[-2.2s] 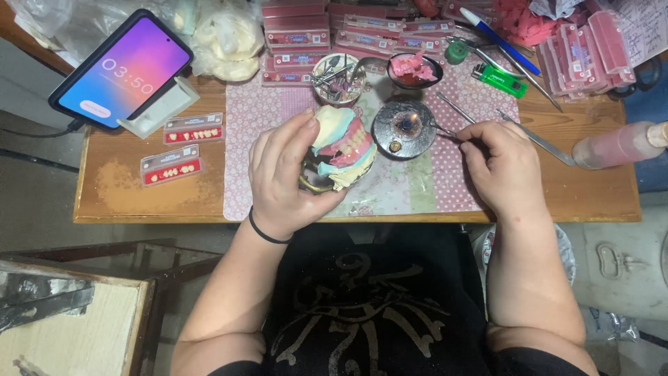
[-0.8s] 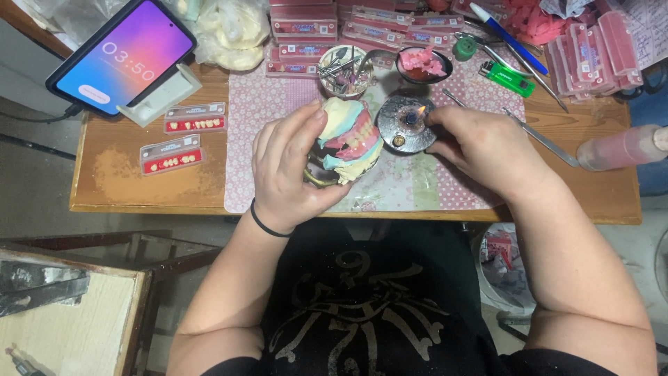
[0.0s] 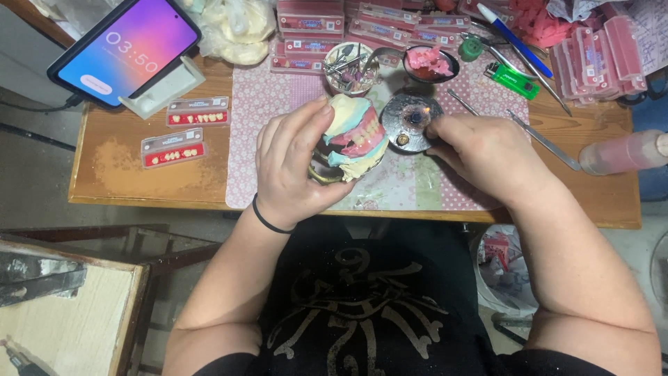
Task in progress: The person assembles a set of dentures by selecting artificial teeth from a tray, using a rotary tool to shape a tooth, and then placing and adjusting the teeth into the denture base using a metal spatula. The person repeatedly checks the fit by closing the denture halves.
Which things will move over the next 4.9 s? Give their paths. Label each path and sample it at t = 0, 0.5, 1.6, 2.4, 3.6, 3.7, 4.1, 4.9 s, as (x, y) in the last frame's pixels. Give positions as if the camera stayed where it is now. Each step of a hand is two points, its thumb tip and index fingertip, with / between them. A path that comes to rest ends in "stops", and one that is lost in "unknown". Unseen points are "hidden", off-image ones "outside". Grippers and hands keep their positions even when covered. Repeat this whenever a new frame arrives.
denture models on hinged brass articulator: (350, 139) (349, 139) (350, 137) (348, 137) (357, 160) (363, 159) (357, 165) (299, 157)
left hand: (357, 168)/(328, 113) (359, 165)/(327, 112) (359, 166)/(328, 111) (360, 164)/(326, 110) (347, 211)/(345, 139) (340, 213)/(356, 143) (348, 190)/(357, 117) (240, 164)/(219, 109)
right hand: (430, 148)/(436, 135) (421, 160)/(427, 143) (430, 146)/(441, 146) (458, 56)/(442, 37) (357, 214)/(369, 134) (355, 203)/(372, 132) stops

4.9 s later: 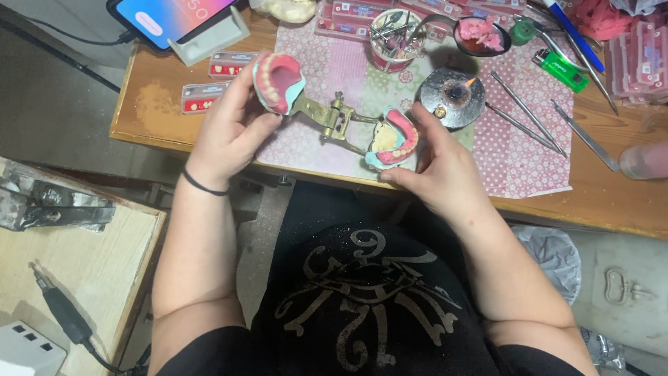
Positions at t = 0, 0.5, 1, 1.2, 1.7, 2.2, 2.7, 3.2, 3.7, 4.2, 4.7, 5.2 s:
clear tray of teeth on red strip: (232, 66) (232, 66) (232, 66) (232, 66) (236, 70) (218, 117) (230, 116) (226, 102) (232, 100) stops
clear tray of teeth on red strip: (205, 98) (205, 98) (205, 98) (205, 98) (143, 102) stops
black corded rotary handpiece: (62, 307) (62, 307) (62, 307) (62, 307) (62, 307) (62, 307) (62, 307) (62, 307) (62, 307) (62, 307) (44, 307) (105, 308)
small artificial tooth: hidden hidden hidden hidden hidden hidden hidden hidden (221, 185) (195, 285) hidden hidden
left hand: (280, 115)/(267, 57) (286, 124)/(271, 112) (138, 121)/(147, 102) (236, 144)/(219, 96) (225, 115)/(205, 68) (169, 135)/(179, 120) (202, 112)/(192, 126) (190, 88)/(190, 104) (202, 193)/(204, 188) (185, 298)/(180, 301) (91, 308)/(90, 307) (132, 341)/(125, 342)
right hand: (383, 177)/(415, 106) (386, 173)/(436, 110) (417, 159)/(443, 150) (341, 183)/(345, 172) (223, 195)/(224, 182) (217, 200)/(226, 150) (223, 195)/(231, 152) (222, 187)/(232, 147) (234, 177)/(233, 186) (199, 273)/(210, 277) (189, 286)/(196, 283) (85, 306)/(89, 309)

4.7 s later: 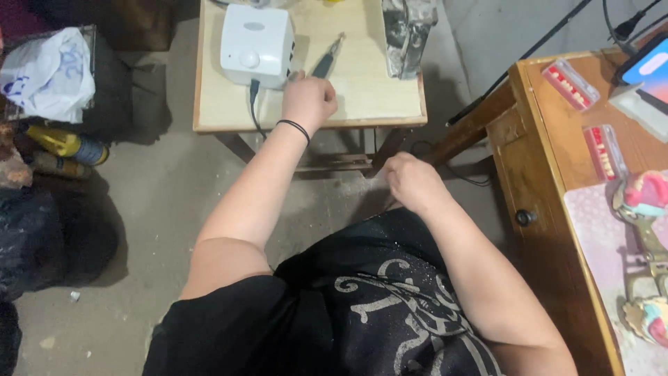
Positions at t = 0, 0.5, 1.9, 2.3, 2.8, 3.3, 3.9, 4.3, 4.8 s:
black corded rotary handpiece: (325, 65) (368, 117) (404, 140) (405, 143) stops
left hand: (333, 99)/(333, 98) (357, 152)/(358, 148) (391, 134)/(389, 123) (393, 137)/(393, 127) (394, 137)/(393, 131) (395, 137)/(395, 134) (395, 136)/(394, 131) (394, 138)/(392, 132) (394, 141)/(393, 136)
right hand: (390, 173)/(387, 176) (371, 104)/(349, 103) (383, 137)/(400, 158) (386, 140)/(402, 161) stops

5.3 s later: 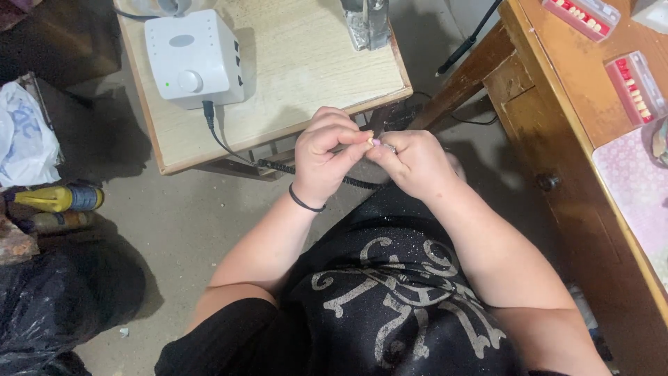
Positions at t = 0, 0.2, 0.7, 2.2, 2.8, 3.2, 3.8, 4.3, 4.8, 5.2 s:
black corded rotary handpiece: (389, 148) (390, 146) (392, 145) (387, 146) (386, 146) (408, 141) (408, 142) (412, 128) (413, 125) (408, 101)
left hand: (373, 144)/(371, 137) (373, 144)/(372, 137) (375, 143)/(374, 137) (371, 142)/(368, 135) (369, 139)/(367, 133) (370, 137)/(368, 131) (373, 144)/(378, 137) (329, 117)/(327, 116) (217, 105)/(227, 115) (393, 191)/(397, 179)
right hand: (369, 143)/(393, 164) (366, 140)/(393, 161) (368, 143)/(397, 159) (368, 141)/(386, 162) (368, 138)/(385, 159) (376, 137)/(381, 152) (380, 147)/(380, 155) (396, 152)/(420, 128) (385, 147)/(408, 126) (362, 110)/(393, 90)

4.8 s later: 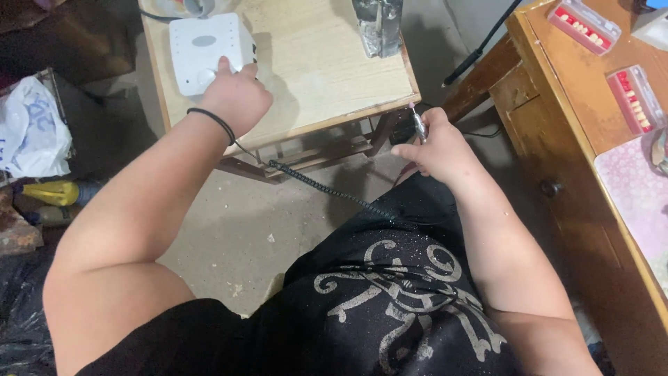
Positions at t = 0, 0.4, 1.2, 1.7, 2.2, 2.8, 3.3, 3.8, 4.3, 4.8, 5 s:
denture models on hinged brass articulator: (661, 151) (661, 151) (661, 151) (661, 151) (661, 151) (661, 151) outside outside outside outside outside
black corded rotary handpiece: (421, 132) (417, 108) (295, 68) stops
left hand: (234, 103)/(243, 114) (401, 191)/(405, 180) (421, 136)/(425, 138) (467, 115)/(464, 113) outside outside outside outside outside outside outside
right hand: (394, 149)/(417, 130) (375, 111)/(405, 94) (435, 144)/(441, 149) (510, 202)/(524, 181) outside outside outside outside outside outside outside

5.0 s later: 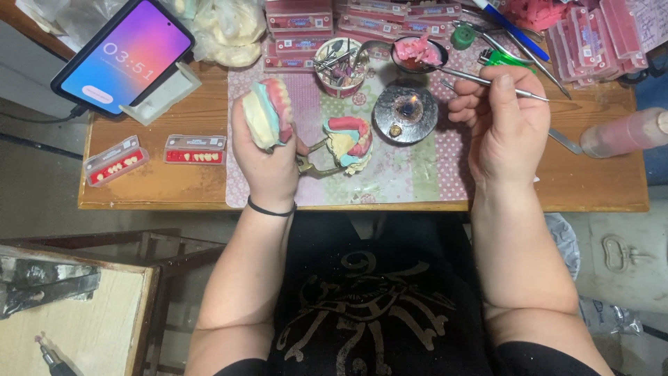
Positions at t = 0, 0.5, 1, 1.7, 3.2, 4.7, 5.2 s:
denture models on hinged brass articulator: (306, 134) (308, 137) (310, 141) (315, 141) stops
metal wax spatula: (485, 81) (482, 97) (425, 166) (454, 160) (461, 135) (388, 196) (386, 194)
left hand: (290, 118)/(269, 101) (296, 123)/(269, 101) (302, 138)/(274, 105) (308, 149)/(283, 109) (313, 144)/(284, 102) (317, 139)/(287, 102) (318, 137)/(288, 101)
right hand: (504, 72)/(487, 76) (503, 93)/(487, 92) (440, 166)/(426, 161) (460, 151)/(430, 149) (470, 132)/(457, 125) (386, 210)/(376, 187) (385, 206)/(374, 188)

